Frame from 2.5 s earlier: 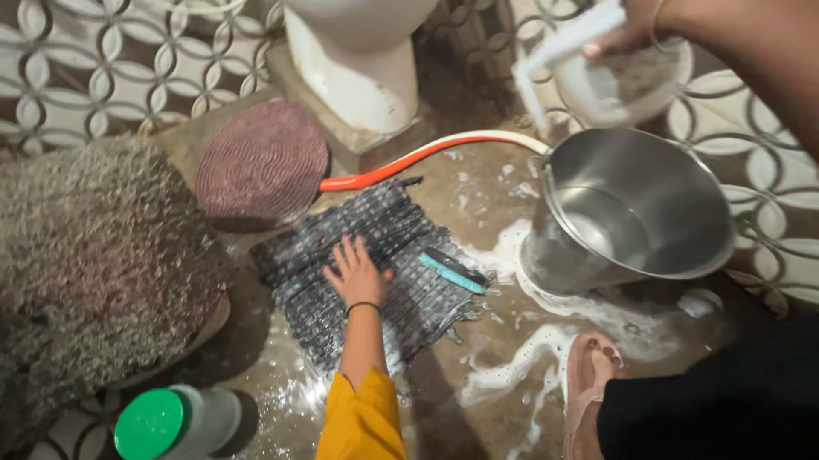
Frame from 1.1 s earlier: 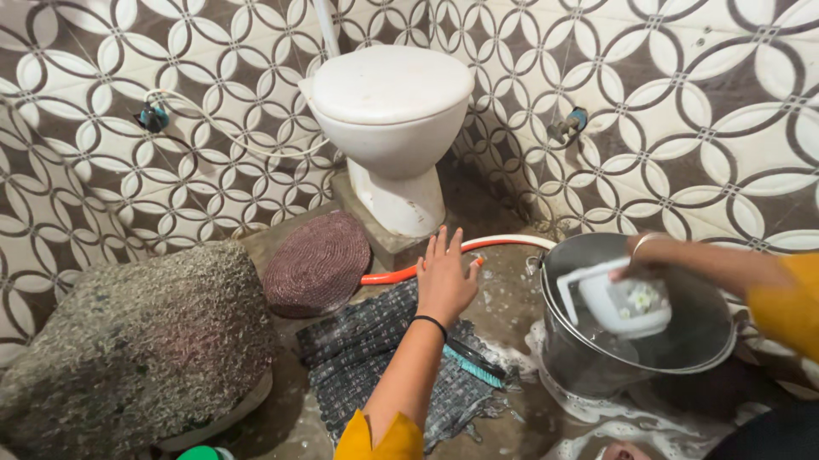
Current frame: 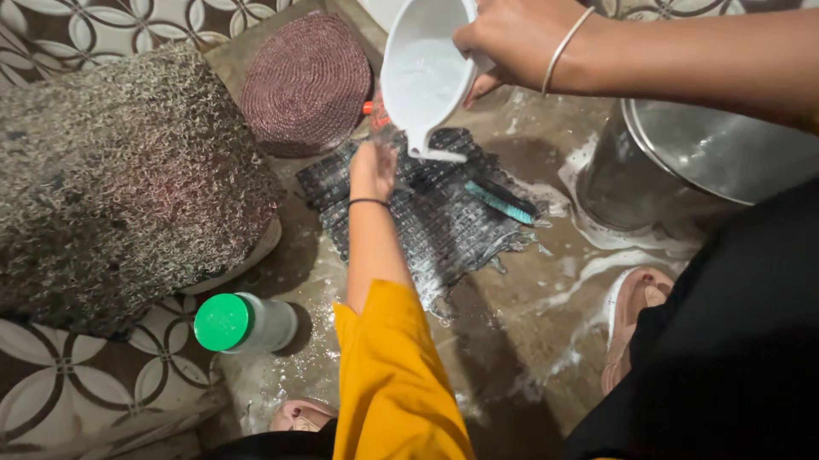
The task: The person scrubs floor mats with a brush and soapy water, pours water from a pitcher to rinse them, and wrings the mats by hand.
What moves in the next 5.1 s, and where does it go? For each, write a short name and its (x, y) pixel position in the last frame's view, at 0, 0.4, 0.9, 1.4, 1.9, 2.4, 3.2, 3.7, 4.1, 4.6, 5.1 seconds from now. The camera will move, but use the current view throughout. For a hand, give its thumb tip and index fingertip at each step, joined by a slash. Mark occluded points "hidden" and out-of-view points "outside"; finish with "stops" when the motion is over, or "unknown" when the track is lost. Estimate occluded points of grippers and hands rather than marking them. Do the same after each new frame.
white plastic pitcher: (429, 64) (435, 52) (479, 80) (523, 95) stops
black scrub brush with teal bristles: (502, 201) (502, 201) (502, 201) (502, 201) (489, 160) (504, 176) (444, 218) (458, 179) (423, 207) (434, 196) (441, 180)
left hand: (374, 138)/(380, 135) (385, 117)/(390, 114) (406, 187)/(412, 185) (400, 247)/(364, 224) (389, 237)/(366, 221) (385, 236)/(368, 224) (384, 236)/(367, 224) (387, 233)/(367, 221) (388, 234)/(367, 224) (390, 234)/(368, 222) (415, 245)/(365, 219)
right hand: (475, 100)/(479, 53) (471, 48)/(471, 49) (483, 98)/(508, 81) (513, 148)/(554, 133) (469, 175)/(496, 143) (490, 202)/(507, 161) (445, 244)/(444, 203) (460, 213)/(457, 168) (442, 232)/(408, 207) (458, 224)/(421, 208) (463, 205)/(436, 172)

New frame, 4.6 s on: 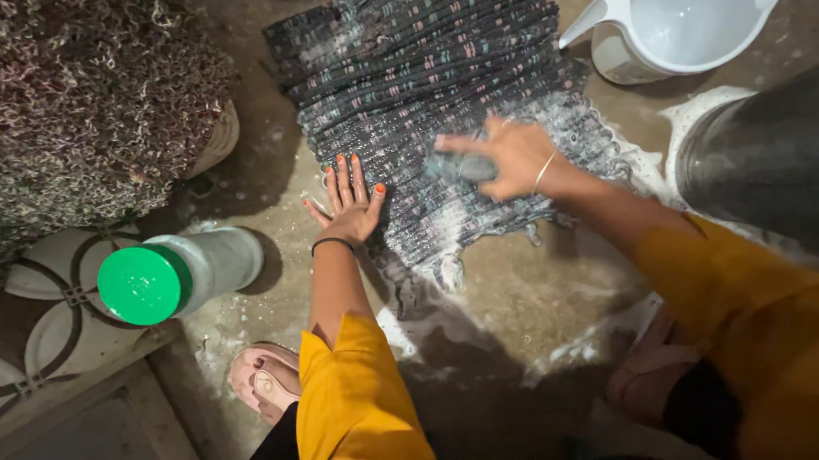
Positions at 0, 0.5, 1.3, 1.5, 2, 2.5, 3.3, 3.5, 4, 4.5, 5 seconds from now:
dark woven rectangular mat: (435, 121) (435, 121) (435, 121) (435, 121) (435, 121) (435, 121) (435, 121) (435, 121) (416, 138) (400, 112) hidden
black scrub brush with teal bristles: (461, 164) (478, 137) (477, 137) (442, 182) (387, 195) (447, 161) (649, 133) (619, 160) stops
left hand: (383, 186)/(353, 159) (416, 212)/(349, 156) (414, 224)/(348, 153) (414, 225)/(349, 155) (412, 228)/(349, 155) (415, 228)/(348, 155) (414, 225)/(350, 161) (406, 227)/(351, 172) (402, 243)/(370, 215) (438, 173)/(271, 118) unknown
right hand: (485, 202)/(435, 170) (497, 170)/(469, 113) (492, 182)/(474, 117) (467, 213)/(444, 154) (419, 221)/(416, 149) (468, 189)/(483, 122) (587, 139)/(665, 98) (524, 136)/(580, 87) (442, 84)/(432, 54) outside unknown

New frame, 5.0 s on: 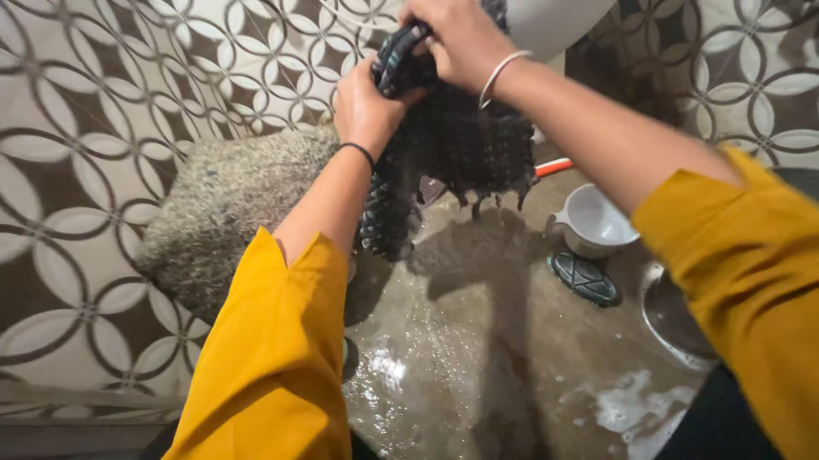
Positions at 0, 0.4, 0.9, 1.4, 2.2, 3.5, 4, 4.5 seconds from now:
dark woven rectangular mat: (448, 134) (471, 174) (481, 196) (459, 210) (412, 252) (423, 271) (437, 276) (430, 122)
maroon oval braided mat: (415, 179) (415, 179) (415, 179) (415, 179) (408, 141) (461, 215) (521, 325) (505, 325)
left hand: (425, 97)/(389, 65) (451, 129)/(425, 98) (462, 160)/(437, 133) (442, 178)/(422, 152) (392, 230)/(381, 218) (398, 240)/(391, 227) (409, 220)/(402, 206) (409, 125)/(391, 96)
right hand: (426, 49)/(410, 30) (467, 82)/(454, 62) (477, 119)/(468, 99) (468, 140)/(457, 118) (460, 183)/(454, 173) (511, 238)/(514, 236) (553, 346)/(530, 329) (556, 333)/(519, 300)

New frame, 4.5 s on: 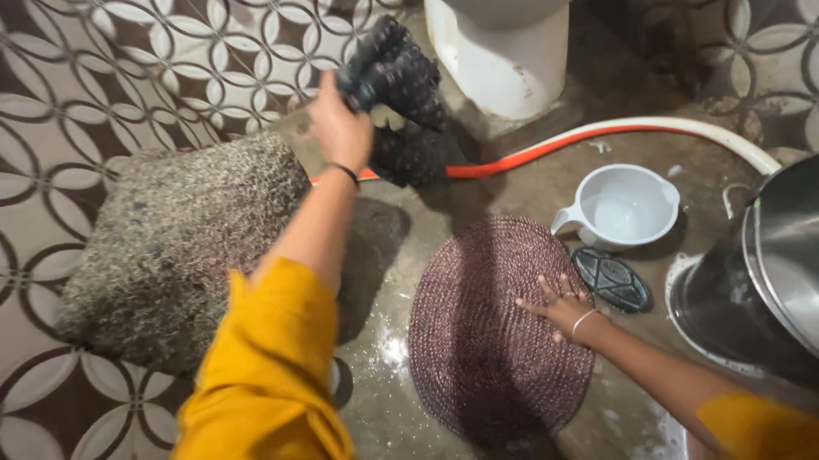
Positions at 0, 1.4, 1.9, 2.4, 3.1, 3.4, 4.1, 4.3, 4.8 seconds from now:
white plastic pitcher: (623, 207) (617, 198) (528, 201) (596, 187) (586, 196) (531, 180) outside outside outside
dark woven rectangular mat: (397, 102) (413, 165) stops
left hand: (368, 115)/(340, 78) (508, 320)/(475, 282) (497, 284)/(474, 253) (495, 284)/(469, 253) (486, 283)/(471, 255) (489, 284)/(474, 257) (771, 186)/(737, 160) outside outside
right hand: (559, 339)/(516, 303) (600, 226)/(586, 218) (525, 228)/(535, 214) (576, 215)/(587, 202) (568, 230)/(574, 215) (550, 208)/(545, 199) outside outside outside

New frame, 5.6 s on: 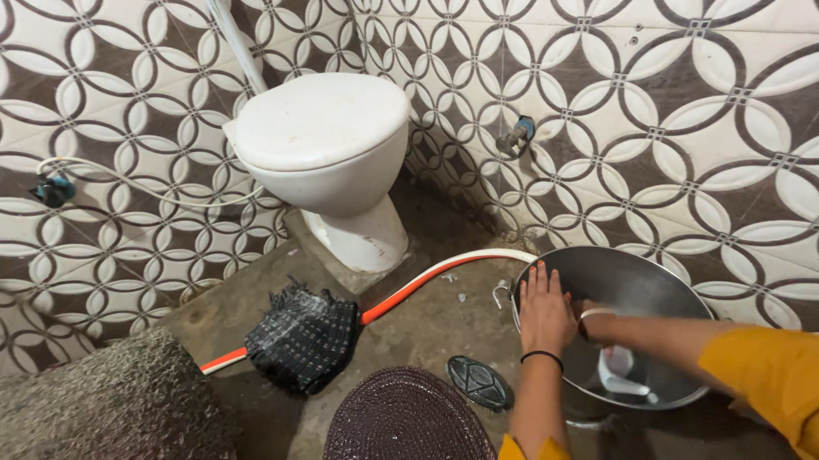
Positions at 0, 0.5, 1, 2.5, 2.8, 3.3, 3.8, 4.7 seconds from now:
white plastic pitcher: (612, 358) (604, 216) (382, 250) (417, 289) (426, 290) stops
translucent detergent jar: outside outside outside outside outside outside outside (309, 408)
green jar lid: outside outside outside outside outside outside outside (335, 357)
left hand: (568, 296)/(552, 269) (531, 261)/(513, 236) (341, 281)/(343, 269) (379, 403)/(356, 382) (355, 417)/(351, 404) (339, 430)/(336, 409) (340, 428)/(339, 411) (331, 398)/(264, 404)
right hand: (581, 336)/(580, 318) (624, 185)/(603, 176) (407, 217)/(389, 207) (421, 289)/(427, 258) (264, 418)/(261, 418) outside outside (331, 364)/(336, 337)

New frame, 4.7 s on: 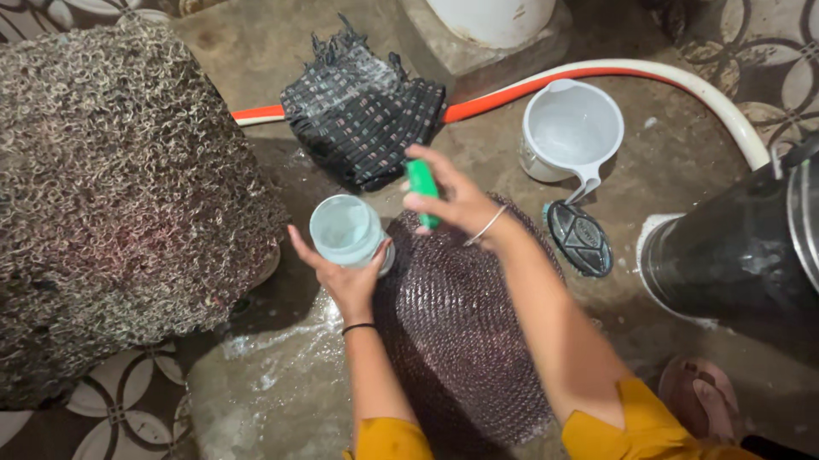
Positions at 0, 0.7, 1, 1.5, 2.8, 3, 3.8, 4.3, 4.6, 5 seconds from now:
translucent detergent jar: (352, 238) (385, 242) (396, 251) (395, 249) (336, 216) (336, 216) (334, 218) (374, 213) (381, 197) (374, 192)
green jar lid: (424, 193) (493, 177) (493, 177) (493, 177) (493, 177) (493, 177) (493, 177) (475, 171) (429, 168) (400, 186)
left hand: (394, 242)/(299, 225) (416, 257)/(362, 223) (426, 275)/(391, 228) (428, 272)/(385, 227) (384, 273)/(357, 255) (382, 272)/(353, 256) (371, 218)/(298, 217) (400, 225)/(350, 193) (410, 218)/(366, 172) (400, 222)/(374, 159)
right hand: (418, 204)/(418, 159) (411, 256)/(398, 251) (395, 271)/(380, 258) (401, 264)/(391, 255) (431, 254)/(451, 219) (412, 286)/(407, 250) (436, 250)/(427, 233) (458, 185)/(486, 148) (425, 190)/(435, 137) (406, 223)/(387, 154)

